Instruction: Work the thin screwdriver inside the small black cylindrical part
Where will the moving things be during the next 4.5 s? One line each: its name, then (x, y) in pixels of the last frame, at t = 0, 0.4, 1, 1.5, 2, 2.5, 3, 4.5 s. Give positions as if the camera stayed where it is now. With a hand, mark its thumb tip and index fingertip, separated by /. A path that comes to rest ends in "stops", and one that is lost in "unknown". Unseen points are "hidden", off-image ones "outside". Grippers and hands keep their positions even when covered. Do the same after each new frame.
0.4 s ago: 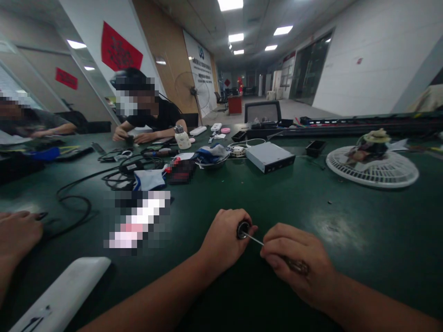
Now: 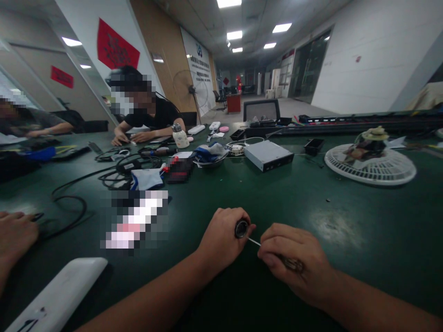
thin screwdriver with amber handle: (275, 253) (274, 248) (277, 243) (278, 250) (275, 248) (274, 244) (279, 237) (276, 243)
right hand: (263, 250)/(261, 259) (264, 248)/(263, 258) (268, 243)/(263, 254) (270, 246)/(265, 259) (265, 247)/(262, 256) (263, 243)/(259, 252) (269, 234)/(265, 245) (265, 243)/(263, 255)

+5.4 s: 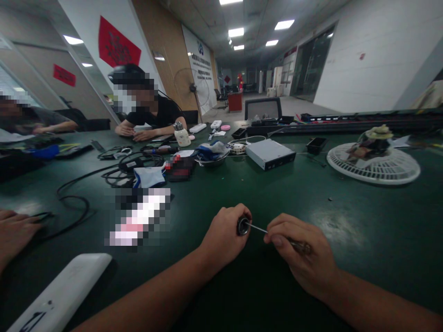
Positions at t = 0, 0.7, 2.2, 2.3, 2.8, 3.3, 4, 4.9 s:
thin screwdriver with amber handle: (278, 237) (280, 239) (279, 241) (281, 238) (290, 231) (285, 232) (279, 233) (291, 241)
left hand: (245, 227)/(250, 224) (246, 229)/(252, 226) (245, 231)/(251, 226) (247, 230)/(251, 226) (247, 232)/(253, 222) (238, 227)/(250, 218) (237, 227)/(252, 219) (250, 235)/(256, 227)
right hand: (270, 237)/(265, 249) (269, 236)/(267, 249) (267, 237)/(268, 252) (269, 234)/(270, 249) (285, 224)/(282, 237) (258, 237)/(258, 230) (259, 234)/(256, 226) (260, 240)/(262, 236)

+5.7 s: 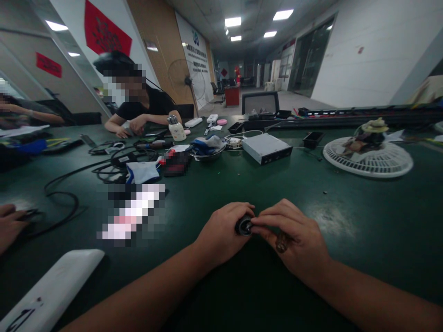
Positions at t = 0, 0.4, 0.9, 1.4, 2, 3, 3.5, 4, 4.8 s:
thin screwdriver with amber handle: (281, 240) (274, 240) (278, 225) (289, 217) (279, 223) (292, 204) (271, 205) (269, 207) (274, 205)
small round silver insert: (248, 226) hidden hidden hidden (243, 221) (283, 211) hidden hidden hidden
left hand: (254, 230)/(256, 221) (256, 233)/(260, 224) (247, 224)/(251, 221) (249, 220)/(245, 214) (250, 223)/(247, 220) (248, 220)/(245, 218) (248, 222)/(246, 217) (245, 220)/(248, 216) (243, 224)/(250, 217)
right hand: (255, 228)/(250, 223) (254, 229)/(255, 230) (264, 225)/(259, 220) (291, 211)/(276, 219) (273, 222)/(266, 228) (286, 204)/(278, 202) (276, 218)/(264, 216) (272, 218)/(263, 219) (267, 216)/(269, 218)

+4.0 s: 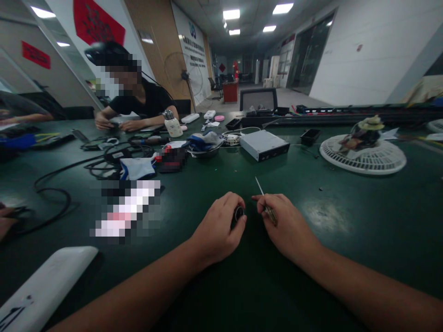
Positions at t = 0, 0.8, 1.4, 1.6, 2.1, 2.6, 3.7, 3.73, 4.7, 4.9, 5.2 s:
thin screwdriver with amber handle: (266, 203) (270, 201) (271, 200) (270, 201) (273, 205) (272, 203) (270, 226) (269, 225) (275, 233) (273, 238) (269, 238)
small black cylindrical part: (237, 216) (239, 215) (245, 221) (246, 223) (220, 201) (177, 186) (232, 215) (233, 217) (235, 225) stops
left hand: (242, 216)/(245, 212) (239, 220)/(246, 213) (248, 226)/(254, 219) (247, 227)/(257, 221) (222, 200)/(222, 199) (179, 186)/(175, 186) (245, 217)/(234, 214) (246, 218)/(234, 215) (246, 226)/(237, 223) stops
right hand: (268, 214)/(259, 215) (263, 212)/(266, 214) (255, 217)/(265, 216) (255, 218)/(264, 216) (257, 213)/(265, 219) (257, 210)/(265, 217) (294, 223)/(260, 235) (291, 224)/(260, 236) (277, 222)/(263, 243) (275, 226)/(263, 250) (270, 231)/(258, 248)

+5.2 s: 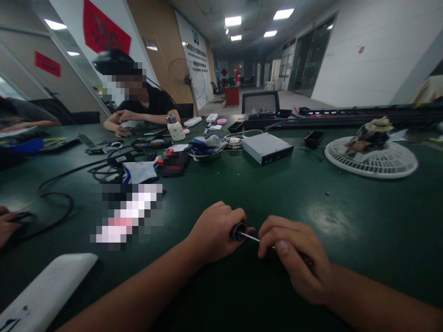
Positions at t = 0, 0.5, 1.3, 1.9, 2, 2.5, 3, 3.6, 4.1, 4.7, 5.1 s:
thin screwdriver with amber handle: (276, 248) (289, 231) (265, 214) (277, 202) (276, 204) (274, 203) (273, 211) (280, 236) (279, 243) (278, 236) (277, 240)
small black cylindrical part: (238, 231) (237, 223) (240, 217) (243, 221) (242, 223) (249, 229) (243, 221) (236, 219) (238, 220) stops
small round silver insert: hidden (247, 227) (251, 224) (255, 220) (252, 222) hidden hidden hidden hidden hidden hidden
left hand: (250, 231)/(241, 229) (243, 222)/(238, 220) (243, 223)/(250, 217) (249, 228)/(253, 219) (250, 229)/(253, 220) (255, 242)/(260, 222) (250, 228)/(249, 216) (246, 224)/(242, 212) (246, 227)/(245, 215) (249, 229)/(248, 215) (248, 227)/(249, 217)
right hand: (277, 241)/(264, 260) (278, 222)/(278, 243) (267, 230)/(257, 227) (261, 222)/(270, 218) (259, 223)/(270, 218) (256, 225)/(268, 218) (261, 225)/(262, 219) (269, 231)/(266, 249) (266, 235)/(270, 259) (267, 227)/(271, 252) (266, 229)/(269, 254)

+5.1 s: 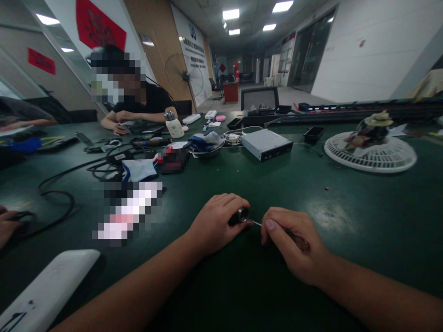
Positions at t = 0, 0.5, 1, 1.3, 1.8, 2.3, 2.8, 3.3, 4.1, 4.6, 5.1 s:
right hand: (266, 224)/(269, 247) (265, 227)/(270, 251) (265, 227)/(271, 251) (267, 222)/(270, 244) (263, 227)/(266, 248) (268, 219)/(270, 240) (267, 219)/(270, 242) (265, 225)/(269, 247) (265, 224)/(270, 247) (261, 230)/(269, 253) (260, 235)/(266, 255)

